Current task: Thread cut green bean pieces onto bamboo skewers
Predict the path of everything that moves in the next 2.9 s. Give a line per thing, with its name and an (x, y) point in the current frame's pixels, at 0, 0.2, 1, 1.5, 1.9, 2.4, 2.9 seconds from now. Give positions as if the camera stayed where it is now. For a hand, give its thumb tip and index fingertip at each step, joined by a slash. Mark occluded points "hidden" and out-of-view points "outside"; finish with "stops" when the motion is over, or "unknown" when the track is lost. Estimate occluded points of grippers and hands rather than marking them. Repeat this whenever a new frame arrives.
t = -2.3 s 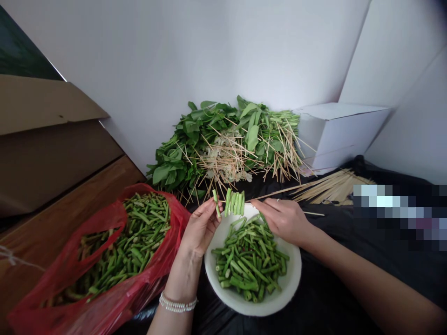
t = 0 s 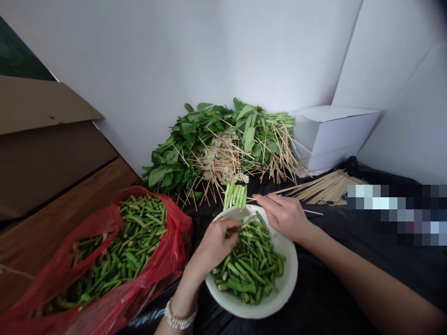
bamboo skewer with green beans: (247, 198) (248, 195) (241, 205) (241, 206) (241, 206) (243, 207) (233, 200)
cut green bean piece: (227, 195) (228, 191) (222, 207) (221, 207) (222, 208) (224, 209) (212, 199)
cut green bean piece: hidden (234, 214) (214, 204) (215, 204) (217, 206) (221, 204) (209, 200)
left hand: (239, 233)/(248, 225) (235, 221)/(237, 215) (216, 208)/(216, 202) (215, 209)/(214, 203) (217, 210)/(217, 205) (221, 212)/(219, 207) (218, 208)/(217, 208)
right hand: (266, 205)/(253, 197) (268, 203)/(256, 195) (262, 212)/(248, 205) (262, 212)/(249, 206) (262, 213)/(249, 207) (262, 212)/(249, 208) (265, 204)/(252, 196)

